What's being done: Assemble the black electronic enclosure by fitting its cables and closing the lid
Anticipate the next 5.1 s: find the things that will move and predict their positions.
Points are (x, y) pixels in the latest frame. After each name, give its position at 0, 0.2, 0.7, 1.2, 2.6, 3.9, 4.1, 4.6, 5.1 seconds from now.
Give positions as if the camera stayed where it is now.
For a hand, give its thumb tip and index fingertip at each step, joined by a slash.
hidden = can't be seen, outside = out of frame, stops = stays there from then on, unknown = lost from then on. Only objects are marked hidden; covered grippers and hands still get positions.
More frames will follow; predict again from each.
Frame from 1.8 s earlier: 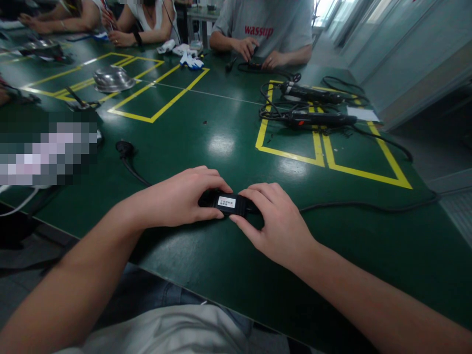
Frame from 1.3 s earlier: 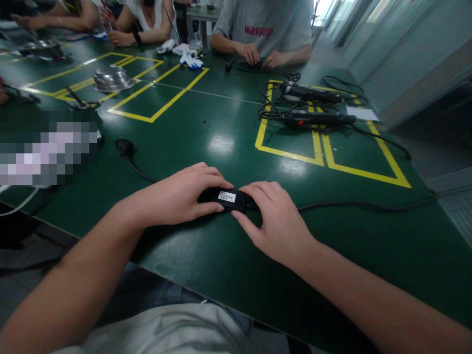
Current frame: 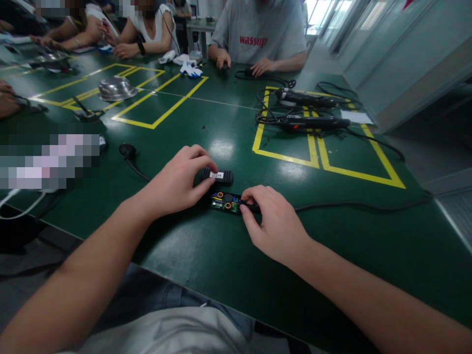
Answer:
left hand: (215, 179)/(215, 177) (212, 199)/(206, 198) (210, 202)/(206, 202) (210, 196)/(205, 199) (210, 197)/(204, 201) (215, 182)/(222, 179) stops
right hand: (246, 205)/(240, 207) (245, 206)/(241, 207) (244, 207)/(240, 209) (248, 202)/(244, 210) stops

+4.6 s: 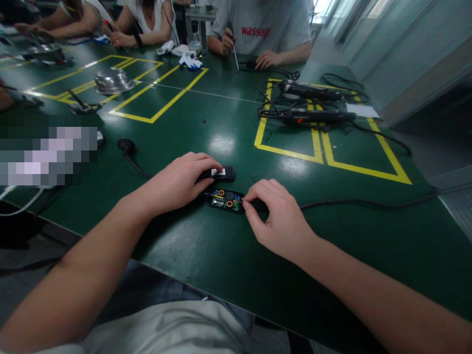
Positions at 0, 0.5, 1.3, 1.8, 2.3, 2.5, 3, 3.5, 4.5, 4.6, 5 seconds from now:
black enclosure lid with white label: (218, 172) (219, 172) (225, 196) stops
left hand: (215, 178)/(222, 174) (215, 178)/(224, 175) (217, 204)/(228, 193) stops
right hand: (248, 202)/(248, 211) (247, 203)/(247, 208) (237, 208)/(236, 197) stops

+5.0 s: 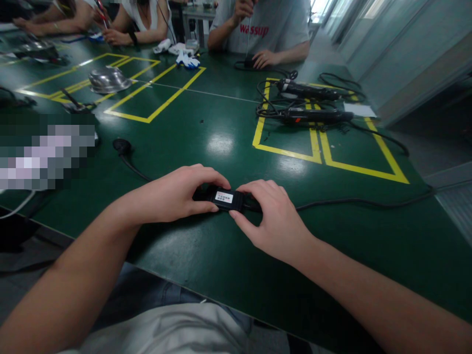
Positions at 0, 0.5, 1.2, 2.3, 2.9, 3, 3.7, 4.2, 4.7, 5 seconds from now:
black enclosure lid with white label: (223, 198) (223, 198) (224, 193) (214, 172) (215, 172) (215, 172) (215, 172) (215, 172) (220, 177) (222, 199)
left hand: (215, 207)/(226, 193) (216, 207)/(226, 194) (219, 204)/(228, 189) (211, 176)/(216, 163) (215, 204)/(206, 200) (215, 204)/(207, 200) (210, 194)/(203, 199) (213, 189)/(212, 190) (215, 186)/(223, 171) (218, 208)/(227, 197)
right hand: (235, 210)/(234, 198) (234, 210)/(235, 198) (234, 209)/(238, 189) (242, 206)/(242, 204) (242, 210)/(240, 207) (242, 210)/(239, 206) (250, 202)/(249, 213) (249, 202)/(250, 210) (250, 214)/(245, 189) (239, 214)/(238, 197)

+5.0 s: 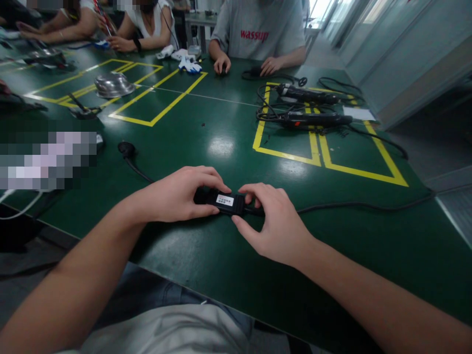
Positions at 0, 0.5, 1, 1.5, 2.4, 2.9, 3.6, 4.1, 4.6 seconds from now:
black enclosure lid with white label: (223, 201) (224, 200) (223, 188) (213, 174) (215, 174) (215, 174) (218, 180) (224, 203) (224, 203)
left hand: (219, 210)/(228, 199) (221, 210)/(226, 200) (220, 199)/(225, 185) (210, 181)/(219, 170) (208, 203)/(200, 201) (206, 204)/(198, 206) (216, 188)/(224, 176) (220, 214)/(233, 202) (221, 214)/(232, 202)
right hand: (239, 215)/(239, 199) (235, 211)/(238, 203) (238, 210)/(243, 192) (242, 208)/(242, 207) (252, 204)/(249, 212) (250, 203)/(247, 213) (253, 202)/(248, 188) (236, 215)/(241, 206) (236, 214)/(240, 206)

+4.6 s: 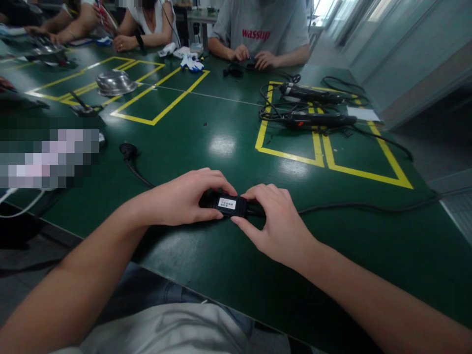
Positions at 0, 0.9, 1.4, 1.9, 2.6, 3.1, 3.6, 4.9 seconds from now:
black enclosure lid with white label: (226, 204) (215, 175) (216, 175) (216, 175) (216, 175) (216, 175) (216, 175) (225, 202)
left hand: (223, 214)/(233, 203) (213, 180)/(221, 172) (214, 206)/(207, 205) (214, 205)/(208, 207) (214, 207)/(206, 209) (210, 205)/(205, 208) (215, 202)/(210, 206) (225, 215)/(234, 203)
right hand: (237, 214)/(241, 206) (249, 206)/(247, 208) (246, 212)/(246, 215) (245, 211)/(245, 214) (245, 211)/(244, 214) (249, 208)/(248, 217) (249, 207)/(249, 216) (237, 214)/(235, 203)

